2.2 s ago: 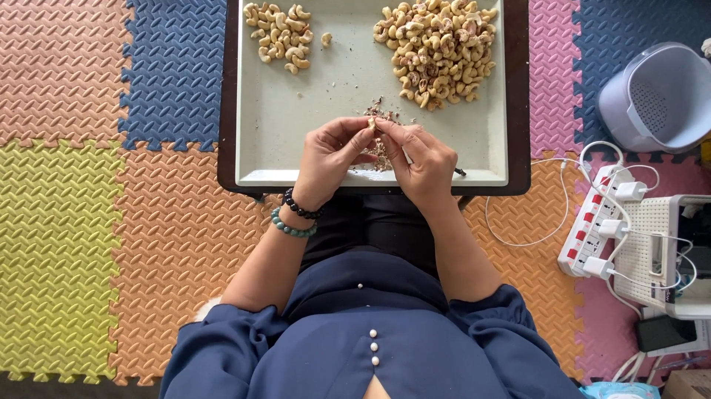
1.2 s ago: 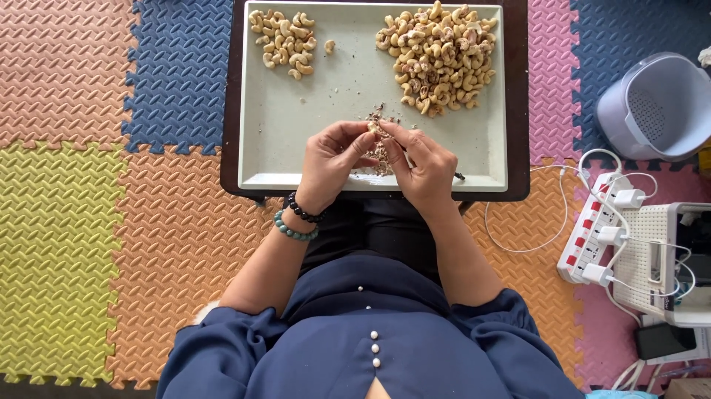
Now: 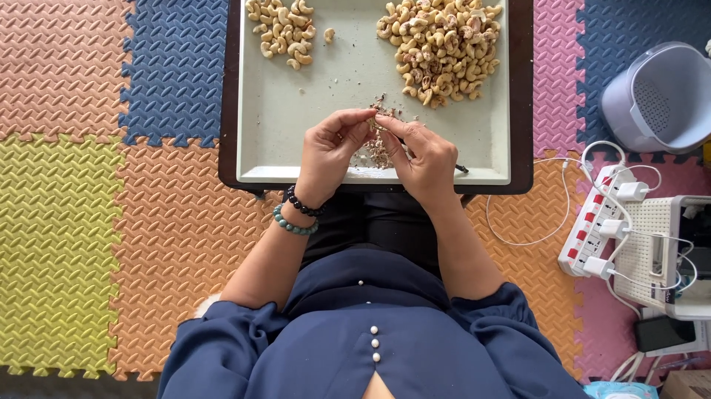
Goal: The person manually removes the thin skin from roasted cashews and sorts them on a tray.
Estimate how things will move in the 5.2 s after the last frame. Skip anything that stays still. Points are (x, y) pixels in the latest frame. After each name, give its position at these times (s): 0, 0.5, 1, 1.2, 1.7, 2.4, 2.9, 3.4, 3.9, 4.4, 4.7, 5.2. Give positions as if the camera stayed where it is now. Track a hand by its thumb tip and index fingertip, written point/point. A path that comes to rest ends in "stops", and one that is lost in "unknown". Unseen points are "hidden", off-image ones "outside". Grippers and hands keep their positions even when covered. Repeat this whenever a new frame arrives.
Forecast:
small black-handled knife: (461, 168) (465, 173) (498, 180) (499, 180) (455, 135) (460, 164) stops
cashew nut: hidden hidden hidden hidden (403, 73) (373, 112) stops
left hand: (366, 124)/(371, 111) (365, 123)/(370, 114) (332, 74)/(334, 65) (361, 60)/(366, 57) (396, 86)/(406, 58) (371, 122)/(370, 103) (369, 129)/(368, 114) (370, 126)/(366, 111) (370, 129)/(367, 113) (375, 131)/(369, 111) (374, 131)/(369, 111) (368, 123)/(368, 112)
right hand: (384, 131)/(377, 119) (383, 131)/(375, 119) (441, 118)/(435, 102) (445, 121)/(440, 105) (434, 121)/(440, 113) (383, 121)/(380, 112) (376, 127)/(371, 115) (383, 122)/(375, 112) (377, 127)/(372, 115) (379, 125)/(374, 112) (374, 128)/(371, 113) (382, 126)/(376, 112)

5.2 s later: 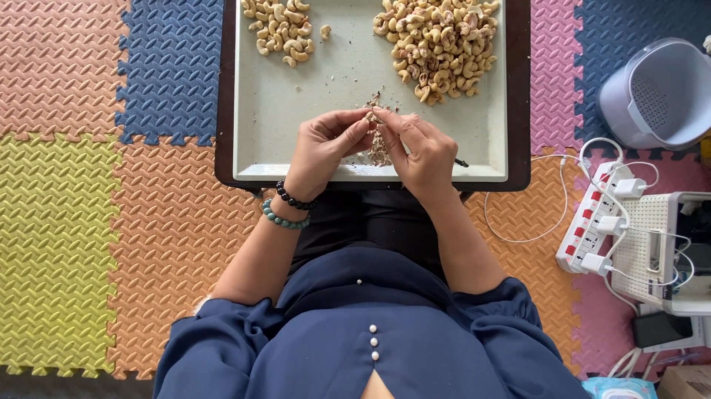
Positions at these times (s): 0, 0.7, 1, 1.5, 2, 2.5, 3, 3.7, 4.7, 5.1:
small black-handled knife: (461, 163) (460, 164) (459, 164) (458, 165) (456, 166) (456, 165) (456, 163) (495, 172) (459, 163) (459, 162)
left hand: (366, 123)/(366, 112) (358, 114)/(365, 111) (358, 118)/(365, 109) (362, 121)/(364, 111) (363, 121)/(365, 111) (361, 121)/(367, 107) (370, 133)/(366, 108) (391, 66)/(395, 64) (362, 120)/(362, 103) (365, 120)/(363, 106)
right hand: (380, 126)/(374, 111) (386, 123)/(378, 113) (381, 121)/(374, 113) (381, 126)/(373, 114) (385, 119)/(378, 110) (384, 122)/(375, 113) (380, 120)/(376, 114) (431, 119)/(429, 107) (378, 122)/(375, 112) (377, 123)/(372, 114)

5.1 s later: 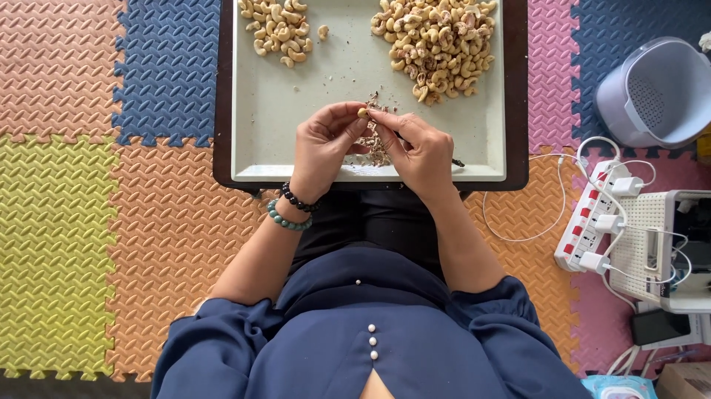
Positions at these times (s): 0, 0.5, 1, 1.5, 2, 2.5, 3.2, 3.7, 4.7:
left hand: (363, 121)/(361, 107) (363, 119)/(363, 109) (362, 117)/(367, 107) (362, 116)/(368, 105) (361, 116)/(370, 107) (374, 125)/(367, 108) (367, 129)/(366, 108) (369, 130)/(362, 115) (369, 132)/(358, 125)

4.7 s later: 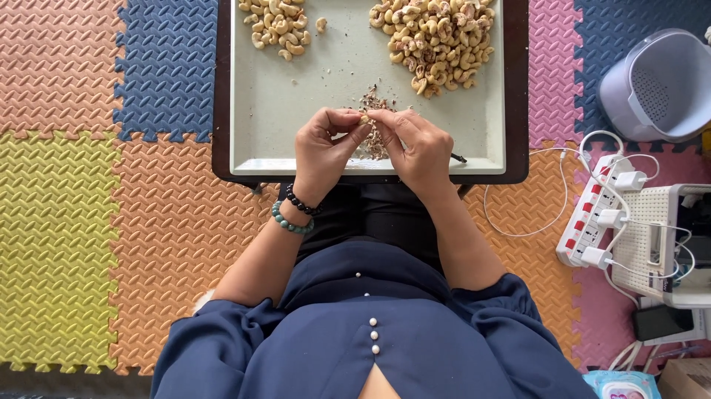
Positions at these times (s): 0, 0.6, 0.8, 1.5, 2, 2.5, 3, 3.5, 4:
cashew nut: (364, 117) (365, 116) (366, 117) (337, 65) (315, 26) stops
cashew nut: hidden hidden hidden hidden hidden (356, 85) (361, 109) (367, 114) (367, 113)
left hand: (367, 127)/(356, 120) (365, 125)/(355, 116) (367, 125)/(358, 116) (320, 45)/(319, 39) (399, 63)/(398, 54) (356, 92)/(362, 74) (362, 121)/(360, 96) (363, 121)/(365, 96) (367, 129)/(369, 103)
right hand: (378, 122)/(371, 116) (381, 118)/(372, 112) (374, 126)/(367, 117) (384, 118)/(380, 104) (390, 118)/(388, 104) (389, 113)/(393, 88) (375, 122)/(372, 110) (372, 123)/(370, 107) (380, 122)/(376, 106)

